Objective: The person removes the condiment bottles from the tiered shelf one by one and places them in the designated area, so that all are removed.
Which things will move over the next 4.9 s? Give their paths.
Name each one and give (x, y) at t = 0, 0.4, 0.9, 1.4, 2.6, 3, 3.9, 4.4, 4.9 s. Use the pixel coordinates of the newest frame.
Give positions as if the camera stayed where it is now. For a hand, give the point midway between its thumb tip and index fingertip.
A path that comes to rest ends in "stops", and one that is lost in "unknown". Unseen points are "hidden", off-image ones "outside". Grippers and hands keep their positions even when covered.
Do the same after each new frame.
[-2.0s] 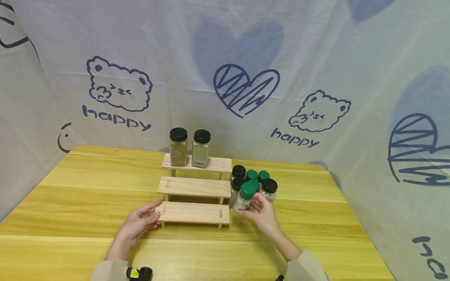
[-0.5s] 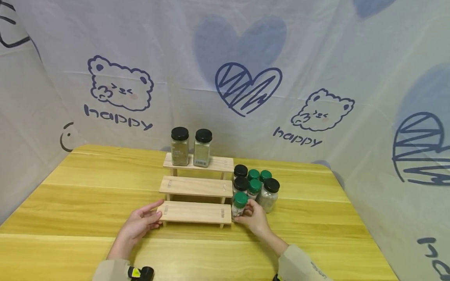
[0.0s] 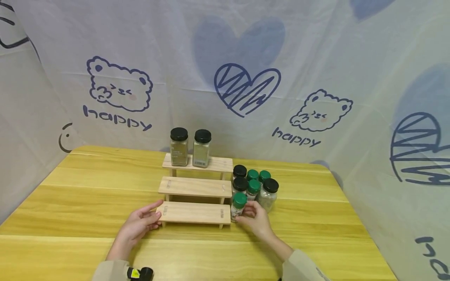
right hand: (238, 207) (240, 211) (230, 214) (222, 211) (211, 184) (208, 173) (207, 146) stops

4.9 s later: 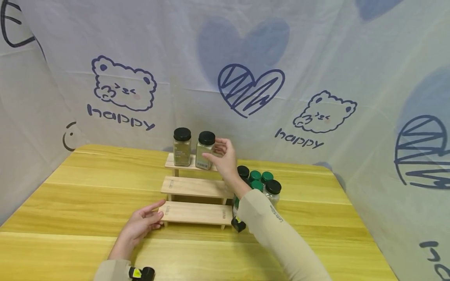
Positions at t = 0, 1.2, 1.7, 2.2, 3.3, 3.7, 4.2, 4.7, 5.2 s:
black-capped jar of pale spice: (205, 151) (217, 159) (220, 171) (223, 185) (241, 211) (250, 216) (256, 214) (256, 210) (254, 210)
right hand: (209, 146) (221, 156) (225, 168) (228, 182) (245, 207) (253, 213) (259, 210) stops

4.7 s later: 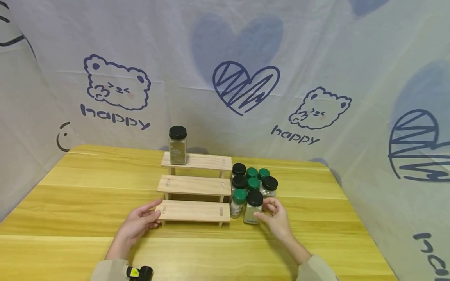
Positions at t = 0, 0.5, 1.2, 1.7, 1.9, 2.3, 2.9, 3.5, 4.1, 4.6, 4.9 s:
right hand: (256, 204) (254, 205) (253, 205) (253, 206) (255, 208) (252, 211) (241, 212) (227, 205) (216, 196) (208, 185) (204, 176)

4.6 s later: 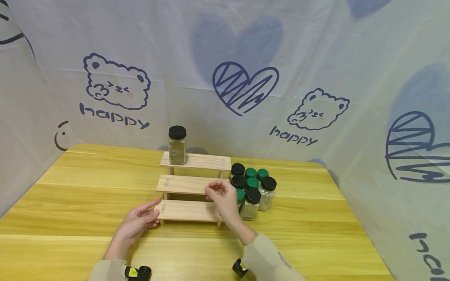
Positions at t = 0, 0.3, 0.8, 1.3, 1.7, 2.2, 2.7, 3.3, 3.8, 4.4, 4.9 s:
black-capped jar of brown spice: (177, 145) (177, 145) (177, 145) (177, 145) (177, 145) (178, 146) (177, 146) (181, 146) (185, 149) (193, 157) (204, 161)
right hand: (207, 184) (203, 175) (196, 165) (190, 157) (186, 148) (182, 139) (180, 138) (184, 140) (188, 141) (198, 148) (208, 154)

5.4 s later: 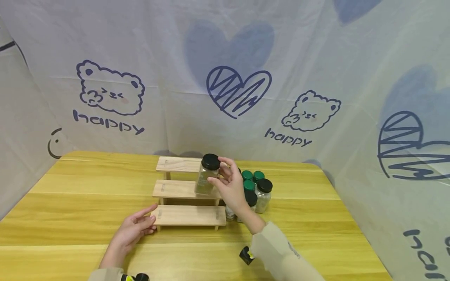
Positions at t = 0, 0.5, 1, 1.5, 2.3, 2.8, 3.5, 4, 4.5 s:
black-capped jar of brown spice: (207, 174) (213, 188) (222, 201) (234, 215) (254, 224) (267, 215) (265, 212) stops
right hand: (212, 166) (218, 179) (228, 192) (240, 206) (258, 215) (270, 208) (267, 205) stops

